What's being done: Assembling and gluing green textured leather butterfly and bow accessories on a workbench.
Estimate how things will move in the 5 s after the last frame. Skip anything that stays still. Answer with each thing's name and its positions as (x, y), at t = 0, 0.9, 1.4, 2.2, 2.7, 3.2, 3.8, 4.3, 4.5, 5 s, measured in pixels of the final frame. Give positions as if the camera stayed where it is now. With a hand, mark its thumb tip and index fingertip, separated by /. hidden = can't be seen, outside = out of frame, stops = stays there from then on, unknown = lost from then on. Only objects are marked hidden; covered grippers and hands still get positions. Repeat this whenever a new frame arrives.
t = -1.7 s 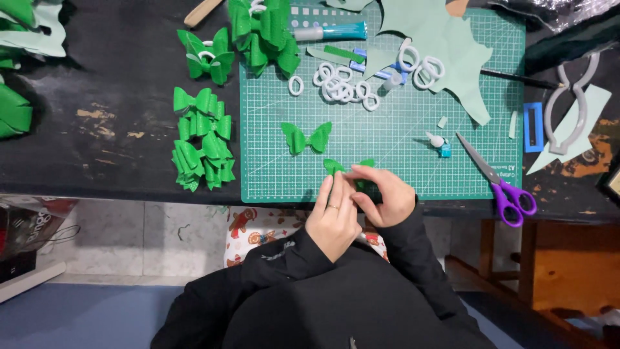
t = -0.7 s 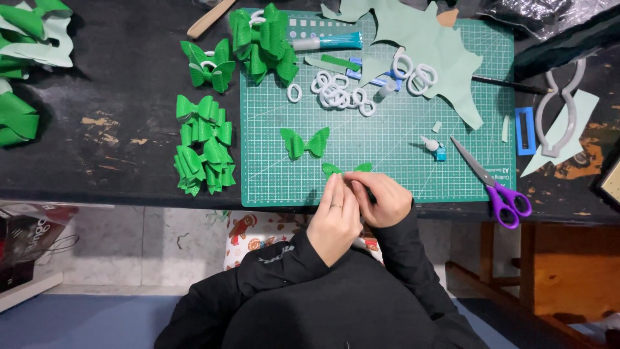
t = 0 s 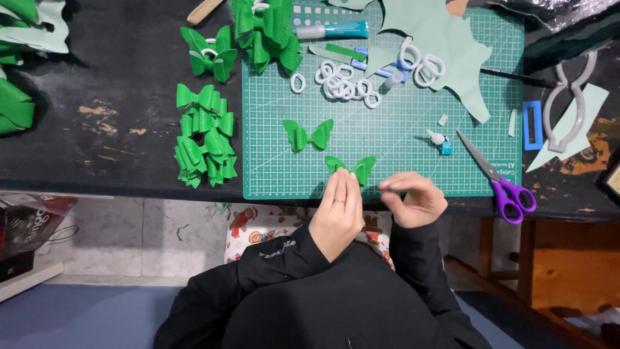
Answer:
left hand: (352, 199)/(349, 172) (374, 223)/(353, 175) (371, 221)/(353, 176) (376, 220)/(351, 175) (372, 215)/(353, 176) (364, 210)/(352, 178) stops
right hand: (383, 193)/(396, 183) (392, 172)/(382, 195) (391, 182)/(382, 191) (399, 171)/(391, 174) (412, 172)/(399, 191) (379, 178)/(384, 178) (414, 169)/(403, 134) (481, 174)/(399, 136) (481, 175)/(399, 137) (410, 173)/(388, 158)

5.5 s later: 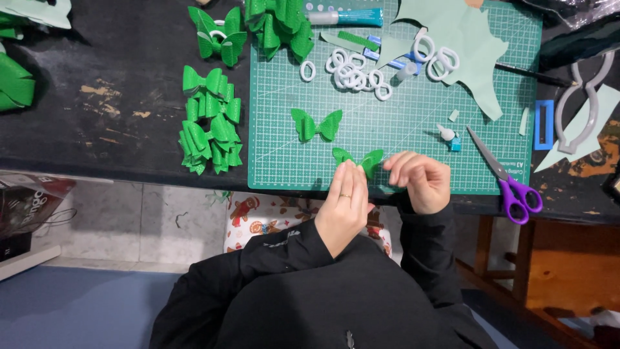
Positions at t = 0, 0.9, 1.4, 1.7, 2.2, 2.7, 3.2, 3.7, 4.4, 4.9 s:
right hand: (416, 168)/(402, 181) (424, 162)/(405, 176) (421, 160)/(404, 174) (421, 159)/(404, 173) (420, 157)/(404, 172) (419, 155)/(403, 170) (386, 164)/(394, 149) (370, 170)/(373, 149) (372, 170)/(375, 150) (373, 171)/(379, 143)

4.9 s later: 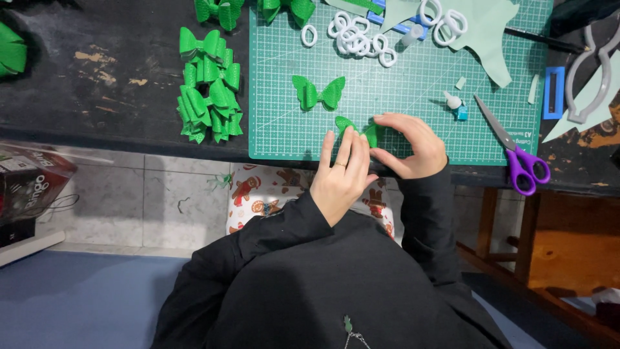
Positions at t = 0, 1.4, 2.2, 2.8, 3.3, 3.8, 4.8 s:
green leather butterfly: (359, 133) (361, 135) (325, 98) (289, 73) (294, 80) stops
layered green bow with pale backing: (194, 114) (194, 114) (194, 114) (194, 114) (192, 108) (123, 142) (340, 143)
layered green bow with pale backing: (224, 111) (224, 111) (224, 111) (224, 111) (224, 111) (201, 132) (366, 107)
left hand: (372, 176)/(362, 138) (363, 179)/(359, 140) (292, 184)/(292, 169) (195, 136)/(195, 106) (195, 120)/(189, 109) (125, 149)/(129, 122) (344, 142)/(340, 125)
right hand: (373, 149)/(379, 118) (375, 149)/(384, 117) (335, 123)/(341, 86) (299, 98)/(296, 62) (250, 150)/(245, 131) (232, 146)/(223, 121) (359, 117)/(354, 84)

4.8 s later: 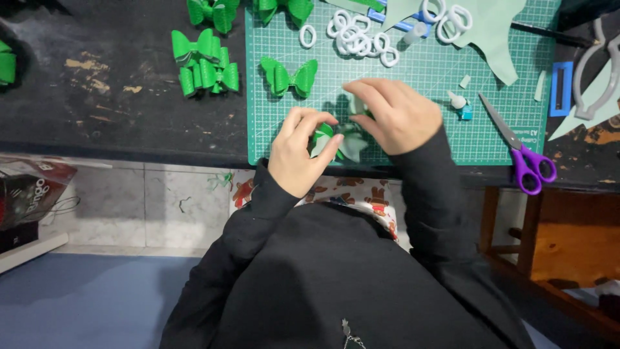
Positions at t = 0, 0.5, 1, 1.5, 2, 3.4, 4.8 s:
layered green bow with pale backing: (362, 105) (375, 102) stops
small teal glue tube with white nozzle: (462, 107) (462, 107) (464, 115) (358, 172) (354, 174) (363, 175) (367, 173)
left hand: (340, 142)/(336, 124) (325, 160)/(310, 122) (315, 167)/(291, 135) (348, 188)/(339, 149) (348, 180)/(345, 167) (361, 181)/(358, 165) (366, 179)/(364, 166)
right hand: (355, 116)/(349, 82) (462, 124)/(486, 95) (452, 129)/(472, 113) (364, 176)/(366, 157) (363, 178)/(360, 159) (370, 176)/(373, 168) (379, 172)/(380, 164)

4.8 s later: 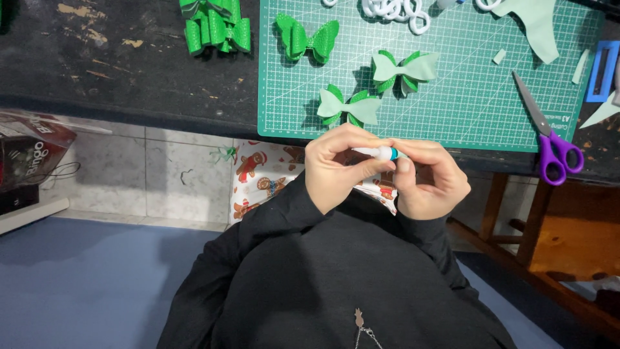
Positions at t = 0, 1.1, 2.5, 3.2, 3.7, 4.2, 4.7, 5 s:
small teal glue tube with white nozzle: (391, 153) (442, 135) (377, 119) (370, 125) (489, 101) (430, 125) (392, 132) (394, 135)
left hand: (385, 161)/(384, 146) (370, 174)/(367, 156) (374, 177)/(365, 121) (365, 174)/(365, 124) (372, 178)/(371, 121) (391, 181)/(379, 126) (389, 143)/(395, 107) (388, 144)/(398, 122)
right hand: (400, 153)/(402, 145) (455, 136)/(452, 130) (381, 121)/(388, 111) (371, 127)/(375, 117) (493, 100)/(502, 100) (436, 127)/(440, 120) (409, 131)/(409, 122) (406, 135)/(408, 127)

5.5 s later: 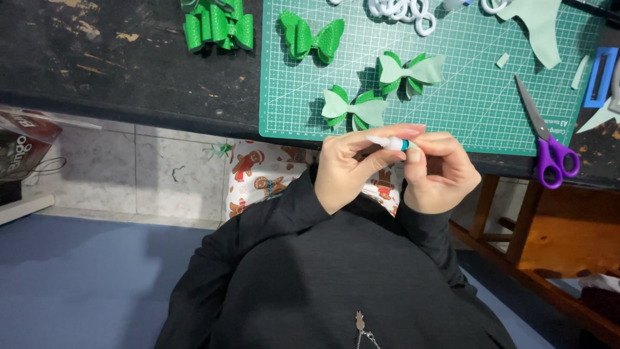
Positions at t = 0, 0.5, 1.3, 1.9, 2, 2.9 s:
small teal glue tube with white nozzle: (402, 144) (450, 132) (390, 130) (386, 131) (384, 133) (490, 110)
left hand: (397, 155)/(407, 144) (385, 185)/(382, 146) (381, 188)/(371, 132) (380, 187)/(371, 133) (378, 186)/(369, 133) (370, 203)/(368, 152)
right hand: (412, 146)/(416, 144) (460, 138)/(458, 132) (396, 133)/(406, 125) (392, 131)/(403, 125) (386, 135)/(399, 129) (499, 108)/(519, 102)

